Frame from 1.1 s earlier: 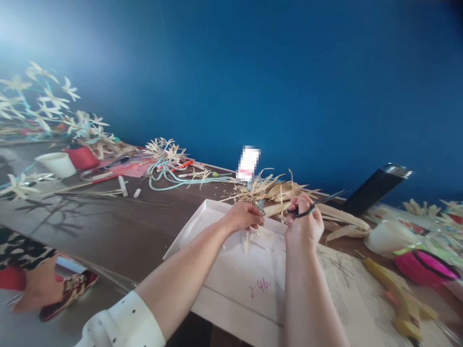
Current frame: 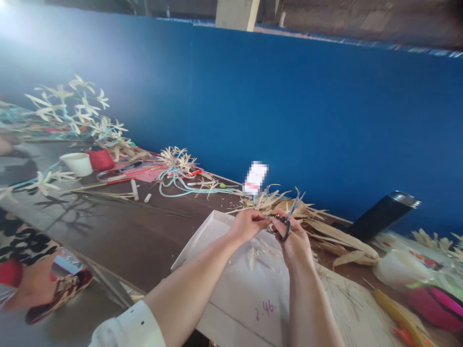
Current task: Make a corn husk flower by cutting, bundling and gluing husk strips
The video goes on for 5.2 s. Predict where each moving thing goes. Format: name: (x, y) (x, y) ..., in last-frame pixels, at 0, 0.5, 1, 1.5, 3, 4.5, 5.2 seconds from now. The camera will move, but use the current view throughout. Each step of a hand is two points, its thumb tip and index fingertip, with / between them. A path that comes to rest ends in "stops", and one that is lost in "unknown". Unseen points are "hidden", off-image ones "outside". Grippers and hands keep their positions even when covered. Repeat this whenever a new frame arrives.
black-handled scissors: (287, 225) (279, 224) (265, 230) (265, 229) (289, 221) (288, 221) (276, 226)
small bundle of husk strips: (268, 221) (262, 214) (256, 207) (256, 207) (269, 222) (270, 219) (259, 212)
left hand: (272, 221)/(268, 226) (263, 212)/(262, 215) (257, 206)/(256, 210) (257, 207)/(256, 210) (271, 225)/(270, 225) (268, 223)/(269, 222) (261, 212)/(261, 213)
right hand: (274, 221)/(278, 210) (268, 219)/(266, 214) (254, 228)/(252, 221) (255, 227)/(252, 222) (275, 219)/(280, 208) (274, 217)/(281, 210) (264, 221)/(263, 218)

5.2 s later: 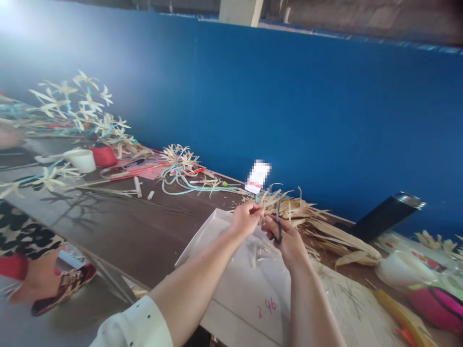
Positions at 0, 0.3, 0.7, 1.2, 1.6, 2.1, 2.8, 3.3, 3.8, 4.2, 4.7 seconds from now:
black-handled scissors: (279, 225) (269, 228) (269, 229) (270, 226) (292, 222) (290, 220) (306, 225) (306, 225) (304, 226) (303, 227) (299, 225)
small bundle of husk strips: (262, 211) (260, 209) (260, 209) (261, 210) (270, 217) (272, 222) (265, 243) (257, 249) (256, 251) (256, 252) (261, 241)
left hand: (264, 210)/(264, 212) (262, 205)/(261, 208) (262, 206)/(261, 209) (262, 206)/(261, 209) (270, 218)/(269, 217) (273, 224)/(269, 228) (269, 241)/(266, 243) (252, 247)/(259, 249) (249, 249)/(255, 254) (248, 249)/(254, 254) (258, 243)/(260, 239)
right hand: (267, 219)/(265, 217) (259, 226)/(255, 220) (259, 228)/(256, 221) (259, 226)/(258, 221) (279, 218)/(284, 207) (277, 219)/(282, 208) (292, 216)/(297, 212) (294, 216)/(298, 213) (293, 216)/(295, 213) (291, 216)/(294, 214) (286, 215)/(289, 212)

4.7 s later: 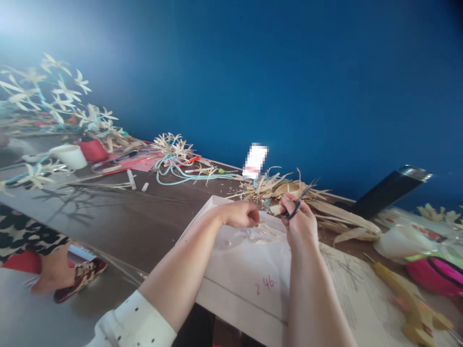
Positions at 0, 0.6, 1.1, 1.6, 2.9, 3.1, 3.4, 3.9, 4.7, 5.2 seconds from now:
black-handled scissors: (296, 205) (284, 204) (284, 205) (284, 204) (264, 211) (265, 211) (265, 211) (265, 212) (290, 202) (288, 201)
small bundle of husk strips: (258, 224) (263, 206) (263, 208) (264, 207) (255, 185) (255, 185) (255, 186) (255, 186) (267, 203) (268, 205)
left hand: (255, 226)/(257, 222) (262, 209)/(260, 205) (261, 212)/(262, 209) (264, 210)/(264, 207) (254, 187)/(255, 188) (254, 187)/(256, 187) (255, 188)/(257, 187) (255, 187)/(256, 187) (269, 199)/(266, 206) (271, 206)/(267, 206)
right hand: (283, 197)/(286, 194) (269, 203)/(274, 193) (269, 203)/(274, 193) (270, 203)/(274, 192) (254, 209)/(250, 205) (254, 210)/(251, 203) (253, 210)/(251, 203) (255, 210)/(252, 206) (274, 200)/(278, 186) (273, 199)/(277, 189)

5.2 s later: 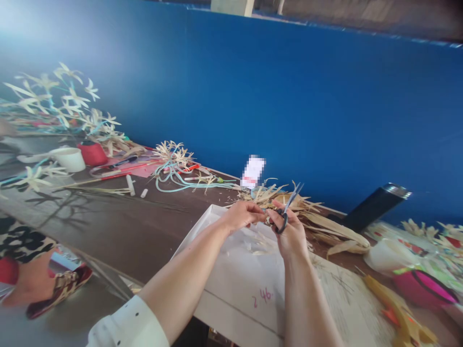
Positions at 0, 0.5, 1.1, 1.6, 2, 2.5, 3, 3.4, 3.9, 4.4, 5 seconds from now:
black-handled scissors: (284, 213) (268, 219) (262, 221) (261, 221) (262, 220) (262, 221) (283, 213) (284, 213) (294, 216) stops
small bundle of husk strips: (266, 216) (257, 202) (253, 198) (254, 197) (253, 197) (253, 198) (258, 204) (264, 214) (267, 222) stops
left hand: (269, 217)/(265, 217) (257, 200)/(256, 201) (254, 197)/(255, 199) (255, 197)/(254, 199) (254, 198)/(254, 198) (254, 197)/(253, 198) (259, 205)/(260, 203) (268, 217)/(264, 219) (270, 223)/(267, 223) stops
right hand: (271, 211)/(274, 200) (259, 214)/(256, 208) (251, 220)/(249, 213) (252, 218)/(248, 214) (252, 220)/(248, 213) (251, 219)/(249, 214) (271, 210)/(273, 202) (271, 210)/(274, 201) (281, 208)/(286, 204) stops

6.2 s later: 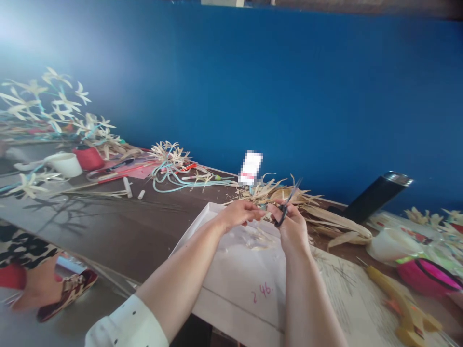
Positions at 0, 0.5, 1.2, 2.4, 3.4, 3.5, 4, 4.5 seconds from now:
black-handled scissors: (284, 209) (275, 211) (256, 218) (254, 217) (256, 221) (256, 221) (253, 219) (257, 211)
small bundle of husk strips: (265, 212) (253, 203) (241, 187) (244, 192) (258, 203) (258, 201) (256, 198) (251, 195)
left hand: (266, 213)/(262, 217) (256, 199)/(252, 200) (241, 184)/(238, 188) (243, 185)/(240, 190) (259, 201)/(257, 202) (258, 201)/(259, 202) (256, 201)/(259, 200) (250, 193)/(250, 193)
right hand: (270, 205)/(276, 200) (262, 207)/(263, 204) (245, 214)/(243, 212) (243, 214)/(241, 211) (247, 218)/(257, 212) (248, 219)/(257, 211) (248, 222)/(249, 213) (257, 215)/(261, 202)

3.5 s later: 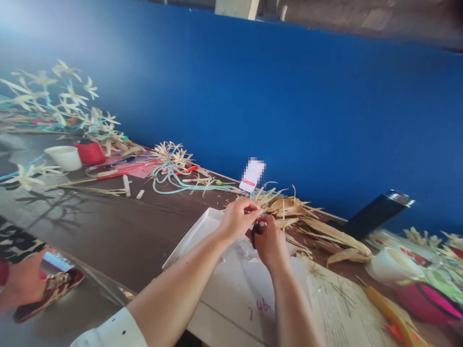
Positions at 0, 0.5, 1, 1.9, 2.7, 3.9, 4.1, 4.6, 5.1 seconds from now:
black-handled scissors: (255, 230) (254, 229) (258, 221) (300, 221) (298, 220) hidden hidden hidden hidden
small bundle of husk strips: (260, 211) (258, 208) (253, 204) (250, 207) (253, 210) (258, 213) (260, 214) (261, 221) hidden
long narrow husk strip: hidden hidden hidden hidden (291, 215) (273, 195) (265, 198) (285, 198) (286, 199)
left hand: (260, 211)/(261, 212) (258, 210)/(261, 210) (252, 202)/(252, 202) (251, 210)/(249, 211) (253, 211)/(252, 214) (259, 213)/(259, 213) (262, 215)/(261, 215) (261, 220)/(258, 224) (235, 201)/(238, 190)
right hand: (248, 228)/(257, 221) (248, 231)/(250, 222) (258, 225)/(262, 212) (291, 228)/(291, 229) (292, 230)/(296, 228) (268, 214)/(266, 211) (268, 216)/(265, 209) (284, 211)/(280, 212) (281, 212)/(279, 212)

